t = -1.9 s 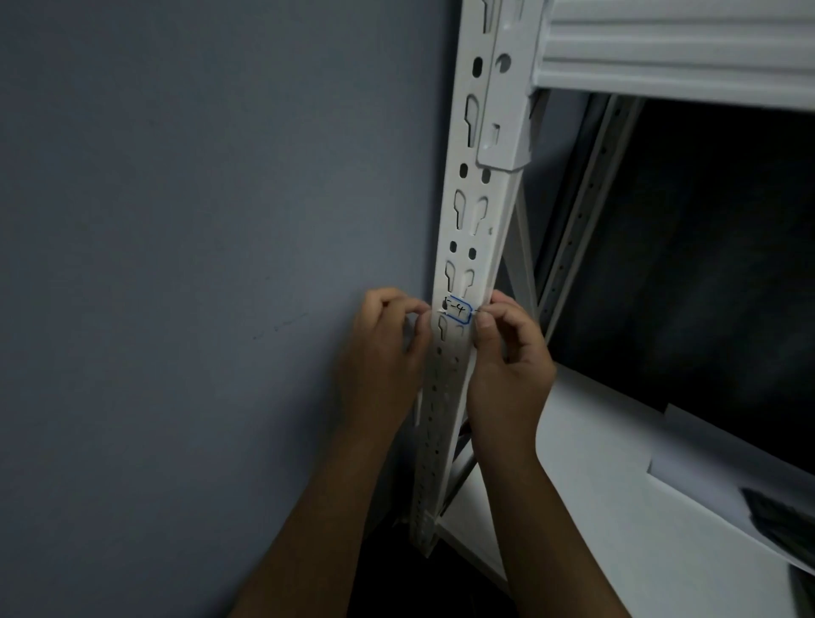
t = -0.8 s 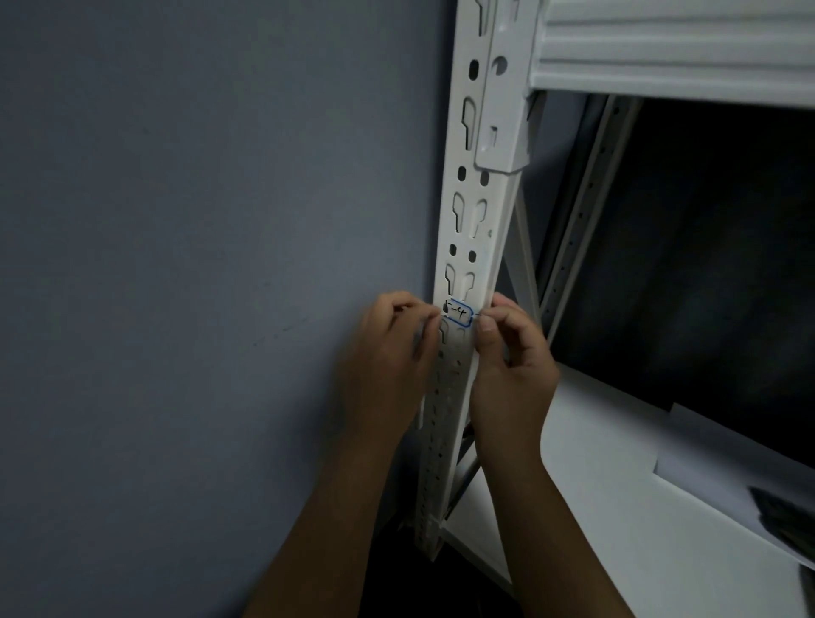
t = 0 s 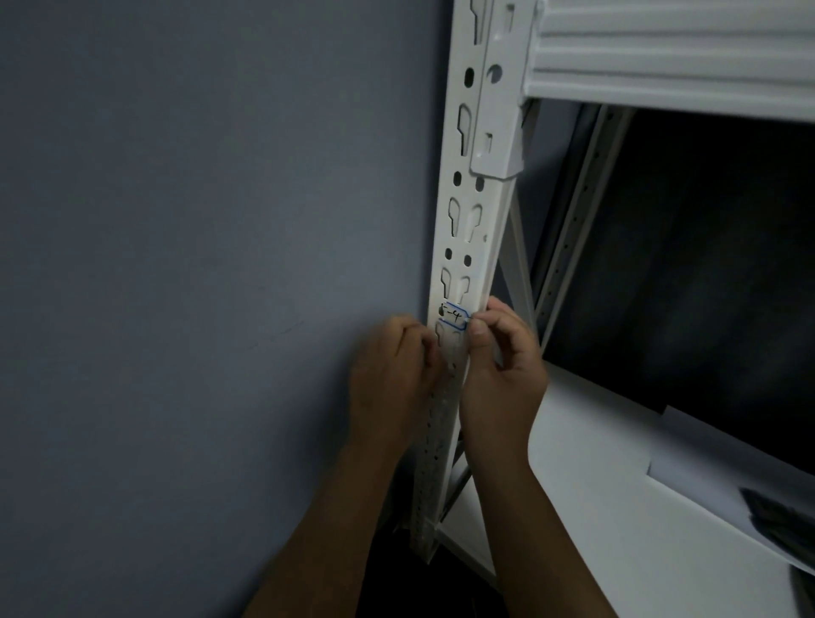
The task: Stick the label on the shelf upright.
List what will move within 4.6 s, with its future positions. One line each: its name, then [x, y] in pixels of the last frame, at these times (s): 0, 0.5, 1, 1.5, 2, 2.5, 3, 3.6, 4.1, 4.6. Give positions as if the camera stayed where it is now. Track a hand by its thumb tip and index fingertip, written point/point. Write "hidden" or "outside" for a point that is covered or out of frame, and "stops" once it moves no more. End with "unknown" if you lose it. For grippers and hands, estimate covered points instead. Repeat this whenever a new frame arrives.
left hand: [434, 342]/[425, 345] [430, 314]/[430, 318] [440, 322]/[455, 330] [430, 331]/[446, 325] [424, 332]/[437, 327] [429, 314]/[428, 299] [445, 308]/[429, 297] [434, 307]/[432, 304] [449, 321]/[439, 302] [437, 308]/[434, 300]
right hand: [475, 323]/[475, 318] [477, 325]/[477, 316] [465, 335]/[463, 315] [451, 334]/[449, 316] [457, 333]/[445, 323] [498, 326]/[490, 319] [475, 320]/[477, 307] stops

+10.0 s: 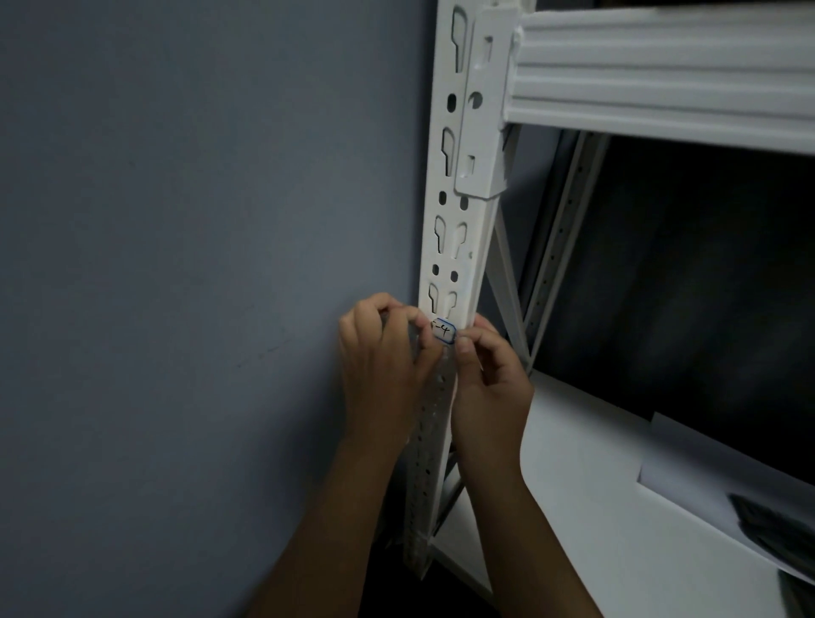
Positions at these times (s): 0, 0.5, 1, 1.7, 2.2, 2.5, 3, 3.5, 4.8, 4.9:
left hand: [424, 327]/[415, 330] [426, 319]/[423, 322] [431, 323]/[426, 326] [425, 333]/[423, 329] [433, 332]/[428, 330] [427, 341]/[420, 345] [427, 341]/[435, 350] [419, 344]/[430, 349] [434, 334]/[427, 336] [433, 339]/[426, 337]
right hand: [457, 339]/[458, 328] [457, 340]/[456, 330] [455, 339]/[455, 328] [457, 340]/[458, 328] [459, 338]/[459, 327] [461, 340]/[462, 329] [457, 346]/[457, 332] [438, 352]/[440, 334] [470, 343]/[465, 332] [476, 342]/[472, 335]

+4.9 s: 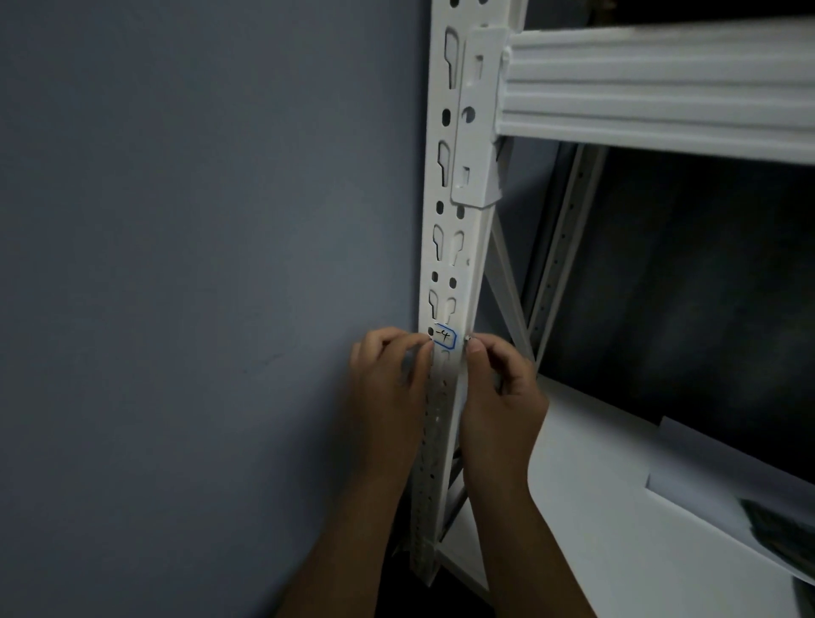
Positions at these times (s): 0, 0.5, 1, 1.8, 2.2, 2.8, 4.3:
right hand: [476, 346]/[472, 340] [471, 346]/[473, 329] [465, 349]/[471, 332] [463, 347]/[467, 331] [455, 345]/[459, 335] [453, 349]/[458, 337] [461, 347]/[467, 335]

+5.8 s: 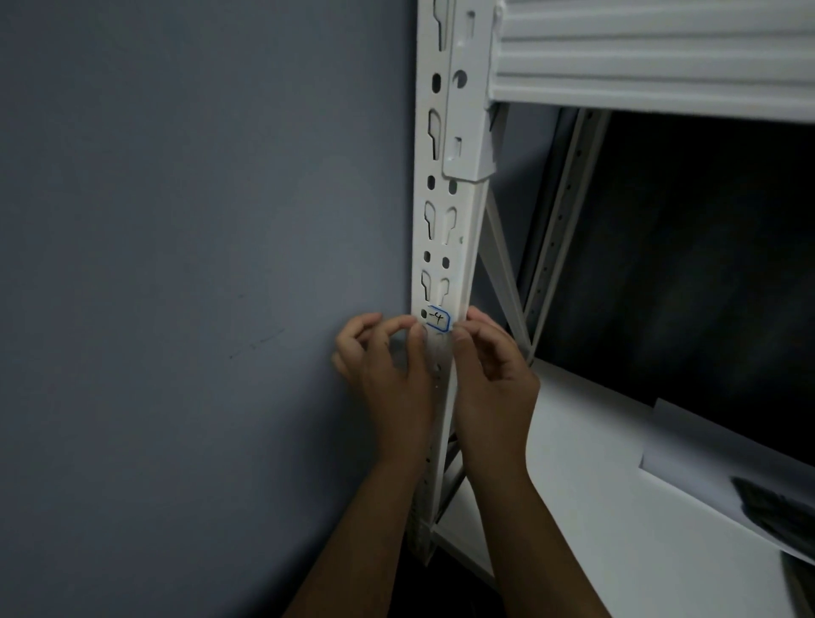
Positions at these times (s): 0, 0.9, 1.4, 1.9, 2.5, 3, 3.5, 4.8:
left hand: [416, 330]/[413, 326] [429, 330]/[419, 330] [422, 329]/[415, 331] [425, 326]/[416, 330] [424, 331]/[416, 329] [421, 327]/[417, 327] [432, 330]/[424, 332] [412, 359]/[427, 368]
right hand: [455, 333]/[455, 324] [453, 334]/[455, 321] [455, 331]/[459, 321] [457, 334]/[463, 317] [456, 336]/[462, 322] [451, 337]/[457, 325] [452, 336]/[452, 325] [437, 374]/[429, 362]

